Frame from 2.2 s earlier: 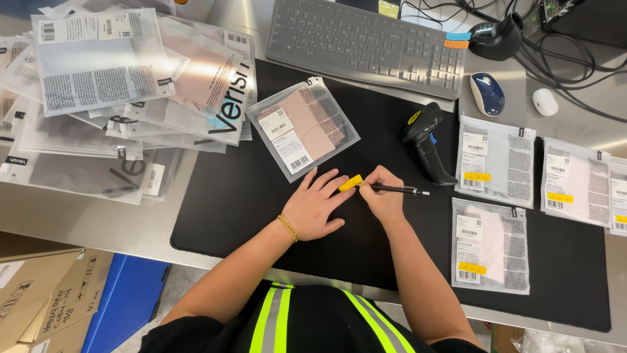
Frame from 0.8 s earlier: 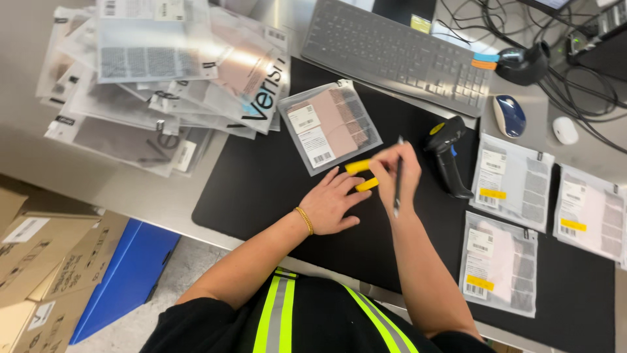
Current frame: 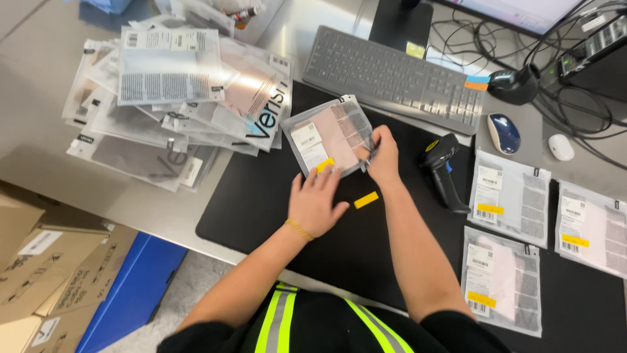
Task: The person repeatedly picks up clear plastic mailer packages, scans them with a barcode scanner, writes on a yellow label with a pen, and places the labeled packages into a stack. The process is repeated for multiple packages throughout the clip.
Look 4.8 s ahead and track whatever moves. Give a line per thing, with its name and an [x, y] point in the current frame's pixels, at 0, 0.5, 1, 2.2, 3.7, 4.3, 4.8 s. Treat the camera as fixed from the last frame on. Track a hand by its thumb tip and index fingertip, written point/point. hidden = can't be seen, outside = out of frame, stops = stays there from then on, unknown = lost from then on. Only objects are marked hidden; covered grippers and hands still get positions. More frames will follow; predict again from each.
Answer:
black pen: [370, 157] [464, 214] outside [438, 175] [419, 199] [423, 178] [421, 219]
black barcode scanner: [443, 170] [443, 170] [443, 170] [447, 143] [394, 184] [429, 156] [442, 172]
clear mailer with pink item and printed text: [329, 137] [431, 155] outside hidden hidden hidden outside
small clear mailer with pink item: [247, 86] hidden hidden [244, 61] [346, 125] stops
yellow sticky label: [324, 165] [393, 195] outside hidden hidden hidden hidden
left hand: [342, 203]/[331, 168] [382, 186]/[383, 172] [351, 180]/[345, 148] [265, 112]/[263, 93] [364, 227]/[375, 204] stops
right hand: [358, 148]/[378, 143] [431, 185]/[465, 181] outside [422, 174]/[451, 164] [399, 187]/[409, 189] [411, 177]/[431, 172] [416, 197]/[394, 196]

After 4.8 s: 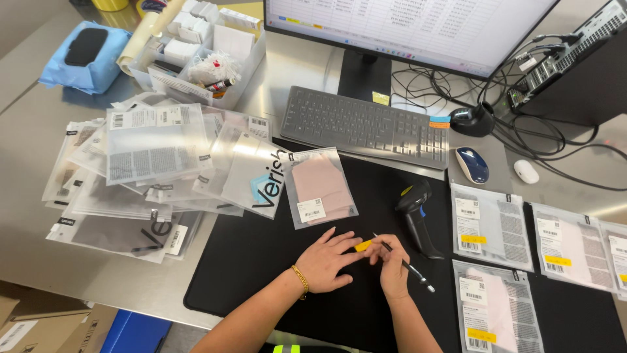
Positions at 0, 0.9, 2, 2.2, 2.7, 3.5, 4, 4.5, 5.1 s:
black pen: [405, 263] [408, 257] [408, 255] [411, 257] [406, 261] [407, 260] [411, 258] [415, 267] [386, 258]
right hand: [396, 241]/[376, 242] [374, 246]/[380, 249] [376, 245]/[380, 249] [380, 246]/[384, 250] [376, 244]/[374, 241] [375, 250]/[379, 253] [378, 248]/[382, 250] [393, 239]/[389, 235] [371, 236]/[380, 237]

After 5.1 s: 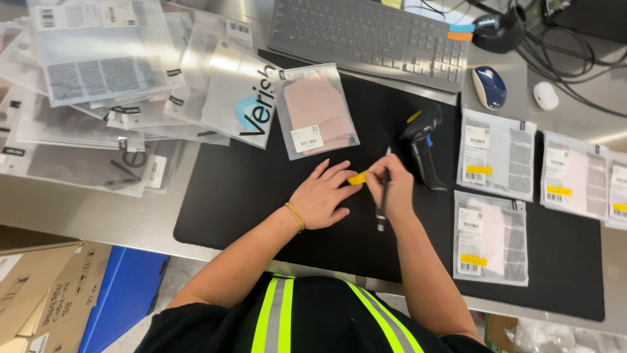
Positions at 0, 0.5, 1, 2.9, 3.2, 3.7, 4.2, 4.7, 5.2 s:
black pen: [384, 191] [332, 137] [338, 127] [529, 210] [416, 164] [409, 157] [403, 155] [412, 160] [350, 190]
black barcode scanner: [423, 143] [423, 143] [423, 143] [423, 143] [420, 137] [422, 133] [414, 132] [420, 134] [323, 182]
small clear mailer with pink item: [315, 110] [315, 110] [306, 108] hidden [563, 253] stops
clear Verish mailer with pale blue item: [240, 95] [240, 95] [240, 95] [233, 90] [232, 83] [249, 152] [300, 129] [315, 113] [308, 112]
yellow sticky label: [358, 178] [307, 136] [300, 140] hidden hidden hidden hidden [553, 277] [553, 277]
left hand: [345, 213]/[359, 186] [331, 180]/[319, 145] [337, 186]/[323, 144] [212, 104]/[190, 83] [268, 78]/[267, 54] [258, 105]/[264, 64] [309, 95]/[302, 99] [278, 177]/[296, 153] [325, 217]/[326, 205]
right hand: [369, 168]/[380, 168] [325, 126]/[337, 124] [333, 124]/[352, 117] [516, 201]/[538, 200] [401, 160]/[428, 154] [402, 155]/[423, 148] [397, 152]/[416, 146] [407, 153]/[425, 149] [326, 182]/[336, 182]

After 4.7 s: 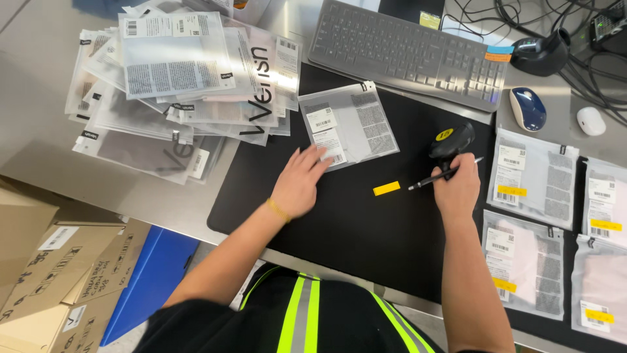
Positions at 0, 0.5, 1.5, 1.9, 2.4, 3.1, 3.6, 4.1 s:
black pen: [441, 176] [376, 198] [433, 204] [430, 203] [425, 204] [430, 203] [431, 210] [434, 202]
black barcode scanner: [450, 150] [350, 188] [453, 160] stops
left hand: [309, 181]/[328, 160] [350, 223]/[352, 212] [365, 219]/[382, 194] stops
right hand: [436, 168]/[455, 166] [353, 188]/[362, 190] [402, 189]/[394, 189] [395, 190]/[399, 193] [391, 190]/[395, 193] [396, 190]/[400, 194] [400, 186]/[400, 183] [397, 192]/[401, 196]

